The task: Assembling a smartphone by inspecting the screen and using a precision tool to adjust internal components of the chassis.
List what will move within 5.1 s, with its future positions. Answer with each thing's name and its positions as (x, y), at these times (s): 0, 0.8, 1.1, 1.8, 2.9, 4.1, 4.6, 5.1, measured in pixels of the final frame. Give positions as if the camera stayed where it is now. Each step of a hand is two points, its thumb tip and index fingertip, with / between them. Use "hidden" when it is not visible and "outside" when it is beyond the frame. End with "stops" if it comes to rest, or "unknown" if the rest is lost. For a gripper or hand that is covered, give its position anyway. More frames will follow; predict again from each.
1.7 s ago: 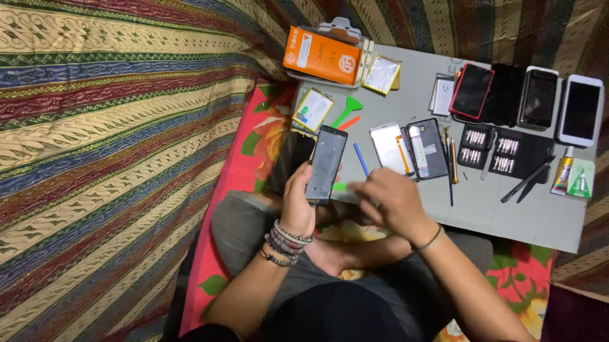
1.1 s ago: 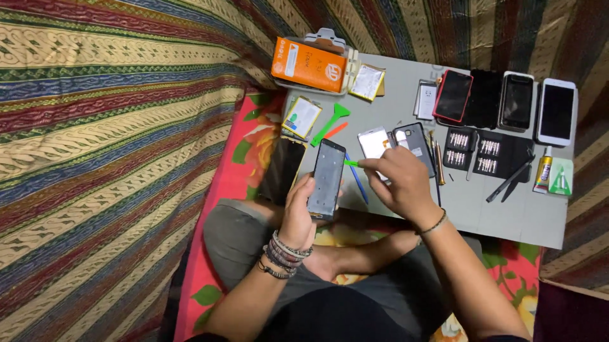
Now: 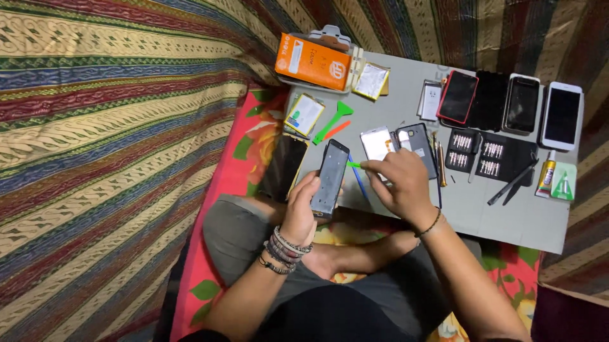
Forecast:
dark smartphone chassis: (329, 178) (332, 177) (332, 175) (326, 173) (340, 187) stops
small green pry tool: (355, 164) (355, 158) (355, 161) (346, 186) (364, 157) (358, 164) stops
left hand: (319, 179)/(329, 169) (322, 174)/(324, 169) (322, 172)/(327, 167) (314, 172)/(325, 166) (326, 198)/(339, 172) (324, 193)/(337, 172) (326, 192)/(337, 174) (331, 193)/(339, 174)
right hand: (369, 170)/(363, 166) (368, 165)/(363, 160) (369, 168)/(362, 163) (361, 188)/(357, 185) (386, 164)/(373, 153) (378, 170)/(365, 162) (379, 172)/(363, 165) (379, 178)/(359, 166)

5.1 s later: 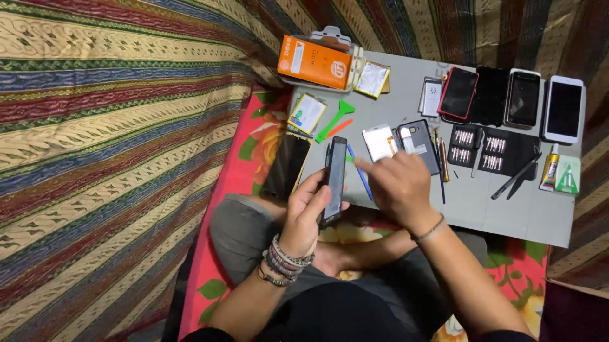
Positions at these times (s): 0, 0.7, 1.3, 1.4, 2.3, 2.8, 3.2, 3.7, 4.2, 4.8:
dark smartphone chassis: (335, 179) (327, 168) (318, 161) (316, 160) (321, 167) (324, 171) (336, 174) (339, 181) (338, 177) (333, 167)
small green pry tool: (350, 159) (339, 184) (367, 174) (360, 183) (337, 202) (336, 206) (351, 173) (356, 147) (356, 165) (345, 170)
left hand: (328, 186)/(336, 169) (318, 178)/(327, 162) (299, 170)/(312, 149) (296, 171)/(311, 152) (300, 182)/(316, 160) (307, 187)/(323, 164) (322, 191)/(336, 174) (334, 193)/(346, 175) (327, 182)/(341, 173) (324, 164)/(338, 164)
right hand: (374, 170)/(353, 159) (360, 193)/(343, 184) (383, 179)/(372, 171) (377, 189)/(366, 179) (362, 205)/(341, 200) (363, 208)/(340, 205) (376, 182)/(357, 173) (379, 153)/(361, 148) (373, 173)/(362, 168) (363, 173)/(352, 171)

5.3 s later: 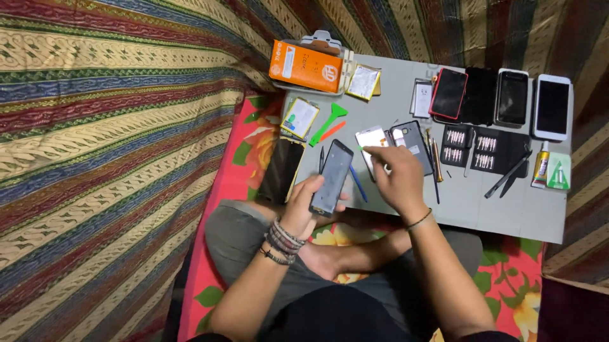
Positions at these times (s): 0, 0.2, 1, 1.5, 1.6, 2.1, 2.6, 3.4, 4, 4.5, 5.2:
dark smartphone chassis: (332, 177) (324, 172) (324, 172) (327, 172) (327, 173) (328, 175) (329, 176) (329, 182) (328, 185) (328, 180) (326, 188)
small green pry tool: (370, 158) (381, 152) (349, 172) (345, 180) (345, 182) (342, 184) (342, 187) (343, 173) (336, 187) (335, 177) (344, 160)
left hand: (319, 176)/(330, 185) (310, 167)/(326, 169) (303, 177)/(323, 165) (309, 175)/(329, 159) (311, 177)/(330, 158) (314, 178)/(332, 158) (316, 179)/(332, 159) (319, 189)/(330, 173) (324, 191)/(333, 173) (326, 193)/(333, 173) (315, 191)/(329, 174)
right hand: (374, 156)/(364, 150) (384, 158)/(377, 146) (364, 182)/(354, 173) (363, 189)/(352, 181) (362, 191)/(350, 183) (362, 191)/(347, 185) (363, 193)/(348, 187) (366, 186)/(350, 177) (357, 195)/(345, 188) (354, 186)/(345, 179) (365, 166)/(354, 161)

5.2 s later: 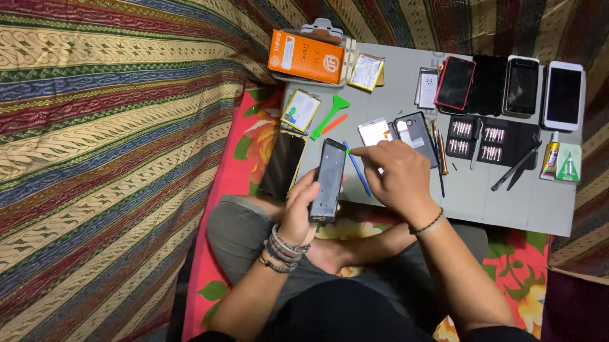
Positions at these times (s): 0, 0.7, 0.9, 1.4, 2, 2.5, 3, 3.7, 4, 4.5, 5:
dark smartphone chassis: (328, 180) (332, 195) (331, 188) (332, 167) (295, 194) (304, 224) (298, 222) (320, 201) (330, 197) (349, 216) (351, 223)
small green pry tool: (347, 151) (374, 152) (382, 152) (371, 179) (329, 232) (325, 251) (329, 234) (353, 221) (352, 217) (364, 201) (368, 194)
left hand: (317, 182)/(331, 165) (311, 185)/(340, 168) (308, 179)/(329, 159) (315, 197)/(313, 198) (246, 205)/(303, 151) (253, 253)/(317, 177) (249, 249)/(300, 176) (288, 192)/(334, 167) (299, 181)/(345, 164) (328, 190)/(364, 188) (337, 197)/(364, 200)
right hand: (369, 157)/(357, 152) (384, 160)/(369, 158) (388, 159)/(379, 146) (361, 176)/(363, 196) (337, 235)/(333, 252) (335, 255)/(325, 264) (337, 240)/(334, 245) (365, 222)/(363, 220) (367, 219)/(371, 219) (377, 203)/(384, 207) (381, 197)/(385, 198)

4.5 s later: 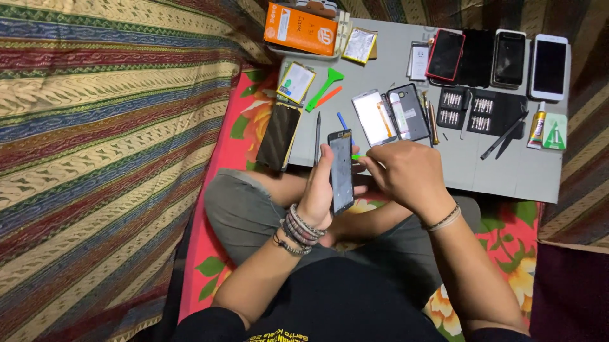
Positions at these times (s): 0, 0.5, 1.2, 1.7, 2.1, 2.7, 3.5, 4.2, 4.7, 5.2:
dark smartphone chassis: (342, 172) (344, 182) (337, 170) (306, 147) (310, 152) (327, 197) (319, 166) (302, 155) (313, 135) (312, 140)
small green pry tool: (356, 157) (360, 151) (351, 158) (378, 173) (387, 179) (382, 147) (369, 157) (367, 162) (351, 149) (336, 146)
left hand: (321, 144)/(356, 147) (330, 154)/(357, 162) (323, 140)/(346, 142) (266, 117)/(322, 114) (267, 119)/(326, 114) (306, 141)/(356, 175) (281, 209)/(306, 123) (256, 209)/(305, 119) (292, 158)/(309, 105) (292, 132)/(306, 118)
right hand: (368, 156)/(375, 162) (372, 151)/(376, 154) (363, 159)/(370, 167) (383, 174)/(371, 185) (394, 182)/(375, 192) (366, 156)/(357, 144) (355, 161)/(357, 175) (376, 149)/(343, 161) (358, 155)/(349, 149) (351, 159)/(341, 146)

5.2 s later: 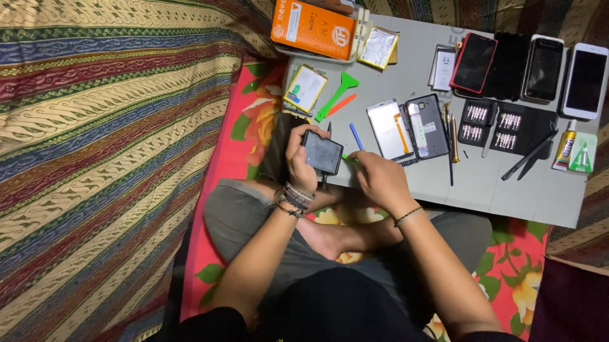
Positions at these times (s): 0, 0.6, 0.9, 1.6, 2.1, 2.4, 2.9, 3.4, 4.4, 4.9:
dark smartphone chassis: (323, 153) (323, 153) (325, 154) (323, 158) (323, 157) (323, 155) (321, 156) (322, 157) (336, 157) (336, 150)
small green pry tool: (346, 157) (340, 167) (339, 173) hidden hidden hidden (336, 161) (338, 155) (344, 144) (350, 158)
left hand: (302, 145)/(317, 128) (310, 147)/(326, 137) (310, 146)/(327, 135) (308, 147)/(325, 137) (310, 146)/(326, 137) (309, 144)/(326, 136) (303, 145)/(320, 137) (301, 144)/(319, 136) (323, 115)/(328, 114) (327, 104)/(332, 109)
right hand: (362, 172)/(352, 157) (361, 177)/(349, 170) (358, 179)/(343, 174) (358, 162)/(346, 159) (355, 173)/(346, 168) (352, 175)/(343, 167) (350, 169)/(348, 166) (351, 172)/(345, 166) (359, 145)/(349, 144) (362, 164)/(361, 163)

